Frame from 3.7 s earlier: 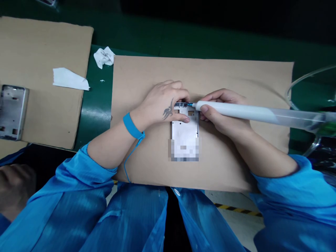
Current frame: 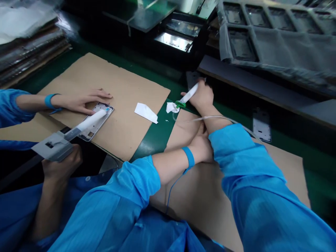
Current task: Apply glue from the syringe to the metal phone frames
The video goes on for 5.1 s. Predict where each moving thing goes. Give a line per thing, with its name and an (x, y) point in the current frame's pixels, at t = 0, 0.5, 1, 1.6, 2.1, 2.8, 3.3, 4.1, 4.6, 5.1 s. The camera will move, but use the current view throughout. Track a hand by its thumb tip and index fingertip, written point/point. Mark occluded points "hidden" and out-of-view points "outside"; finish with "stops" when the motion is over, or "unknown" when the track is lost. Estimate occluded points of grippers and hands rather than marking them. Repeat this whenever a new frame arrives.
white glue syringe with hose: (189, 94) (233, 123) (258, 183) (257, 182) (305, 183) (288, 183) stops
metal phone frame: (193, 79) (211, 104) (229, 158) (232, 171) (225, 174) (223, 174) (224, 174) (221, 174) stops
left hand: (221, 154)/(222, 142) (223, 153)/(223, 135) (210, 143)/(216, 128) (224, 156)/(218, 141) (225, 172)/(217, 149) (220, 167)/(217, 151) (223, 168)/(217, 151) (219, 167)/(217, 150) stops
right hand: (183, 93)/(196, 80) (215, 120)/(229, 103) (239, 169)/(243, 155) (233, 163)/(234, 147) (243, 162)/(238, 155) (227, 159)/(234, 155) stops

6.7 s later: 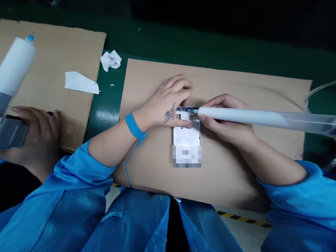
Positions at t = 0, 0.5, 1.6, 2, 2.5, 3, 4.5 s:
white glue syringe with hose: (262, 118) (264, 117) (264, 118) (277, 120) (228, 145) (222, 113) (132, 49)
metal phone frame: (187, 137) (187, 137) (187, 137) (184, 134) (185, 130) hidden hidden
metal phone frame: (22, 116) (22, 116) (22, 116) (22, 116) (22, 116) (22, 116) outside
left hand: (191, 130)/(185, 109) (190, 129)/(184, 109) (189, 129)/(183, 109) (187, 105)/(179, 95) (175, 88)/(170, 64) (172, 90)/(170, 67) (173, 101)/(176, 84)
right hand: (194, 116)/(205, 111) (193, 114)/(203, 109) (193, 114)/(203, 109) (217, 106)/(221, 98) (192, 126)/(189, 108) (204, 95)/(213, 73) (121, 45)/(124, 17)

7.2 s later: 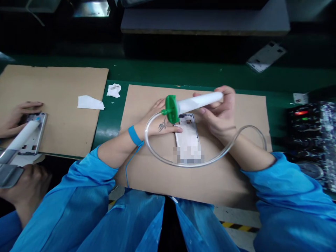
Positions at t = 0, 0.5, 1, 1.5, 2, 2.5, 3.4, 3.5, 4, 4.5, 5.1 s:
white glue syringe with hose: (197, 103) (275, 72) (219, 112) (215, 115) (214, 115) (213, 114) (213, 113) stops
metal phone frame: (187, 139) (181, 136) stops
left hand: (184, 132)/(182, 109) (180, 130)/(177, 113) (182, 133)/(179, 117) (183, 130)/(177, 116) (181, 129)/(178, 118) (179, 128)/(178, 117) (179, 129)/(177, 117) (179, 129)/(177, 117) stops
right hand: (199, 112)/(214, 94) (255, 89)/(220, 93) (186, 122)/(187, 113) (183, 119)/(188, 113) (180, 119)/(186, 113) (181, 119)/(186, 114) (181, 119)/(187, 115) (181, 119)/(187, 116) (180, 119)/(189, 116) (180, 120)/(190, 115) (181, 120)/(191, 114)

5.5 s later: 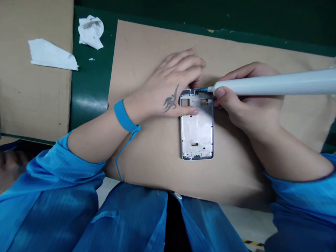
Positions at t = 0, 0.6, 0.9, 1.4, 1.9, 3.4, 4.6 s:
white glue syringe with hose: (286, 84) (286, 86) (290, 86) (311, 78) hidden (121, 6) (229, 106)
metal phone frame: hidden hidden hidden hidden outside outside (196, 96)
left hand: (200, 109)/(206, 94) (199, 114)/(197, 92) (198, 115)/(197, 92) (197, 113)/(198, 88) (173, 54)/(169, 28) (175, 83)/(171, 57) (179, 76)/(192, 76)
right hand: (210, 93)/(218, 87) (208, 93)/(214, 86) (208, 92)/(214, 86) (240, 85)/(239, 80) unknown

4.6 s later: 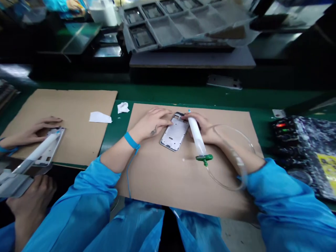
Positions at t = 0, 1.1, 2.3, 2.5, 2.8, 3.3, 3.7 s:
white glue syringe with hose: (197, 137) (214, 130) (216, 130) stops
metal phone frame: (175, 132) (177, 146) stops
left hand: (166, 123)/(174, 123) (179, 142)/(175, 128) stops
right hand: (188, 132)/(183, 118) (179, 131)/(184, 126) (178, 132)/(183, 128) stops

